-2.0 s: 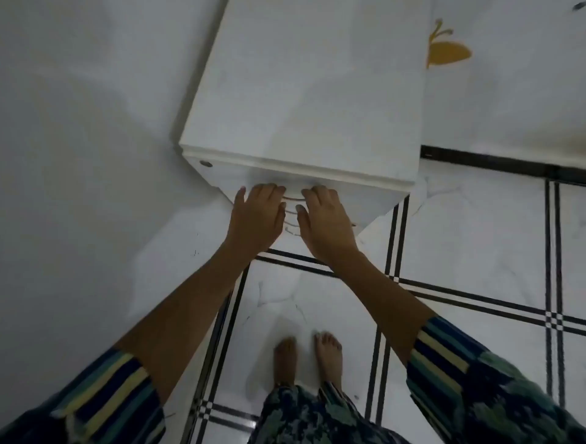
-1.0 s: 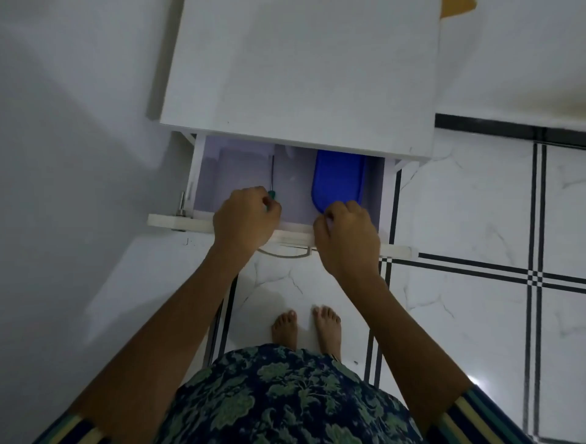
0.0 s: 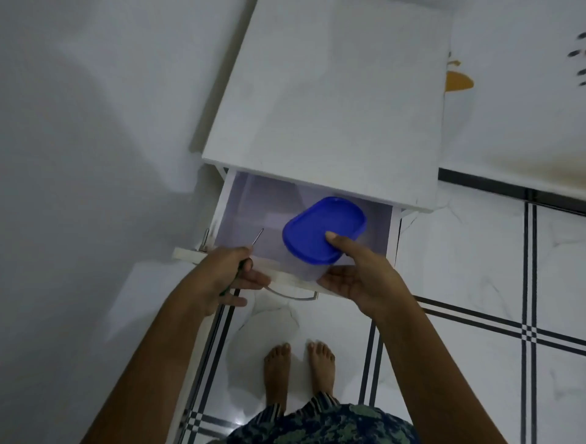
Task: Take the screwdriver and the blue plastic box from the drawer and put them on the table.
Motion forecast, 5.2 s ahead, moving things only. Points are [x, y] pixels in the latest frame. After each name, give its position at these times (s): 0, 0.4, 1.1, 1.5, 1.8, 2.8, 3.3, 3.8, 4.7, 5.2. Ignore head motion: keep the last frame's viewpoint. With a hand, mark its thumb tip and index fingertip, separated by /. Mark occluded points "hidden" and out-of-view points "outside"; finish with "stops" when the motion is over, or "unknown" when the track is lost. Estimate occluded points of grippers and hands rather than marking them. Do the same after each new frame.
white top drawer: [293, 278] [293, 266] [300, 191] [302, 199] stops
green-handled screwdriver: [245, 256] [234, 230] [272, 182] [284, 186] [299, 195] hidden hidden hidden outside outside
plastic box with blue lid: [324, 231] [321, 216] [349, 185] [359, 185] [414, 185] hidden hidden hidden outside outside
left hand: [250, 248]/[251, 271] [237, 229]/[246, 247] [273, 185]/[289, 200] [278, 188]/[295, 208] [298, 186]/[317, 198] unknown
right hand: [324, 241]/[330, 248] [333, 229]/[344, 201] [358, 198]/[368, 178] [369, 200]/[375, 178] [427, 204]/[425, 179] unknown

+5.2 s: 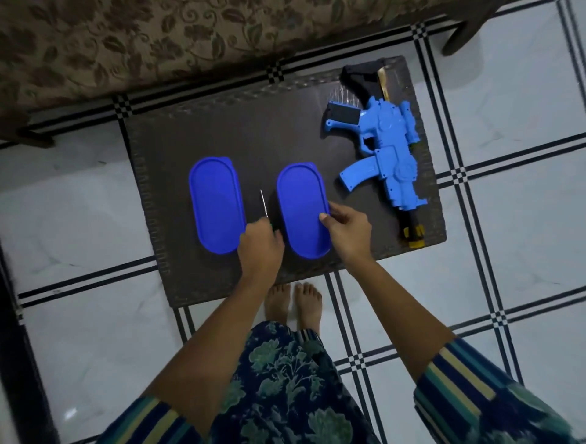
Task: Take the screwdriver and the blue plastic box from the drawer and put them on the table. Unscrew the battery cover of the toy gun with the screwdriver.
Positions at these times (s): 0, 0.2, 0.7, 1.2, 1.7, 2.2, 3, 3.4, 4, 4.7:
green-handled screwdriver: [266, 216] [268, 219] [268, 226] [269, 233] [269, 241] stops
left hand: [274, 230]/[269, 233] [272, 237]/[266, 238] [277, 271]/[268, 253] outside outside outside outside unknown
right hand: [324, 214]/[325, 203] [323, 217]/[327, 208] [352, 274]/[352, 240] outside outside unknown

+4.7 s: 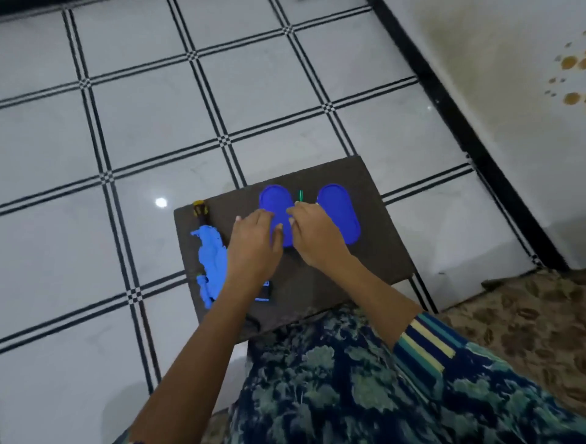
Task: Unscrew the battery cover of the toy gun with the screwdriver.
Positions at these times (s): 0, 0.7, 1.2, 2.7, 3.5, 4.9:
green-handled screwdriver: [301, 200] [301, 200] [301, 200] [298, 259] [281, 266] [261, 263]
left hand: [277, 229]/[270, 223] [275, 258]/[271, 248] [291, 280]/[289, 270] [264, 286]/[266, 282] [260, 293]/[259, 287] [270, 305]/[261, 283]
right hand: [297, 221]/[295, 219] [295, 259]/[287, 246] [315, 277]/[309, 270] [285, 291]/[289, 292] [277, 273]/[283, 271] [261, 287]/[261, 279]

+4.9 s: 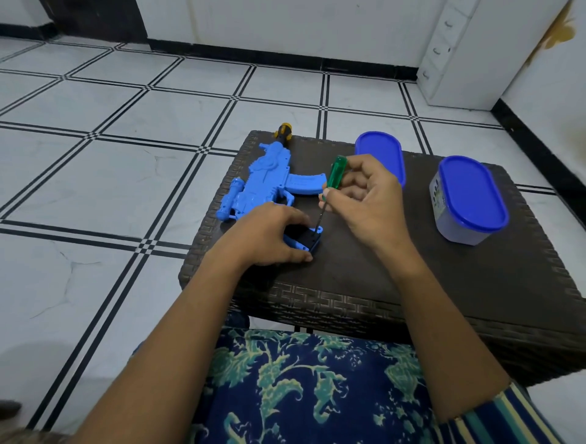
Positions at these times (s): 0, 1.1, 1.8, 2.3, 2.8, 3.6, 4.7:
green-handled screwdriver: [329, 192] [328, 204] [328, 207] [312, 187] [324, 207] stops
left hand: [312, 258]/[314, 221] [308, 256]/[307, 211] [311, 253]/[307, 212] [312, 250]/[312, 218] [312, 250]/[309, 213] stops
right hand: [324, 191]/[333, 168] [335, 166]/[330, 160] [329, 166]/[336, 155] [300, 174]/[303, 158] [323, 166]/[329, 154] [327, 166]/[330, 153] [320, 168]/[331, 152]

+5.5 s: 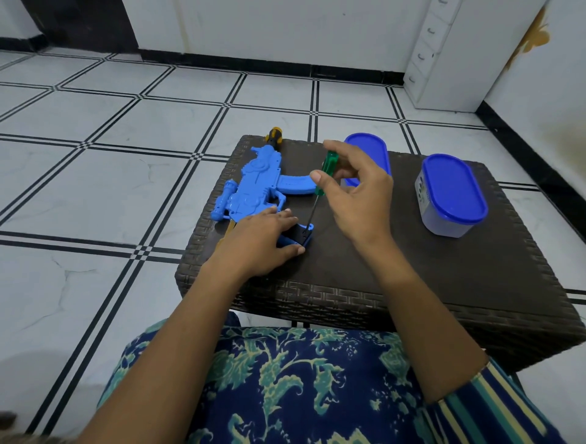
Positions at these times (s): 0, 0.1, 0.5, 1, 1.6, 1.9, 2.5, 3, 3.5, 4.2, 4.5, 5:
green-handled screwdriver: [319, 193] [318, 194] [315, 196] [313, 202] [315, 201] [314, 202] [316, 200] [315, 198] [318, 201] [349, 189] [354, 199] [333, 207]
left hand: [304, 246]/[300, 212] [304, 246]/[300, 212] [303, 245]/[299, 211] [304, 246]/[299, 212] [304, 245]/[300, 211] [304, 245]/[300, 211] [304, 246]/[299, 211] [306, 245]/[300, 210] [305, 244]/[300, 210] [305, 244]/[300, 209] [304, 246]/[300, 210] [288, 247]/[292, 211]
right hand: [316, 172]/[326, 144] [316, 172]/[326, 144] [311, 177]/[319, 148] [307, 169]/[314, 154] [317, 166]/[318, 152] [309, 167]/[314, 158] [316, 170]/[319, 152] [312, 176]/[317, 148] [315, 170]/[323, 154] [354, 160]/[360, 147] [346, 202]/[341, 197] [327, 252]/[331, 227]

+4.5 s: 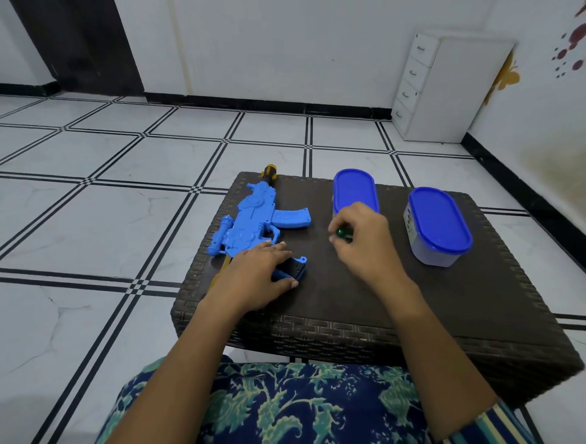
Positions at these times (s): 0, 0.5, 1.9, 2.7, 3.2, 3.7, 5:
green-handled screwdriver: [343, 233] [324, 240] hidden [341, 276] stops
blue toy gun: [252, 222] [252, 221] [306, 216] [310, 224] [309, 222] [309, 220] [287, 213]
left hand: [297, 279]/[293, 244] [282, 281]/[286, 245] [276, 201]/[270, 193] [264, 228]/[254, 196] [267, 247]/[268, 227] [254, 245]/[243, 214] [323, 253]/[298, 184]
right hand: [337, 236]/[331, 231] [320, 285]/[324, 259] [316, 239]/[304, 239] [326, 242]/[324, 238] [323, 237]/[321, 234] [323, 236]/[322, 231] [341, 200]/[306, 220]

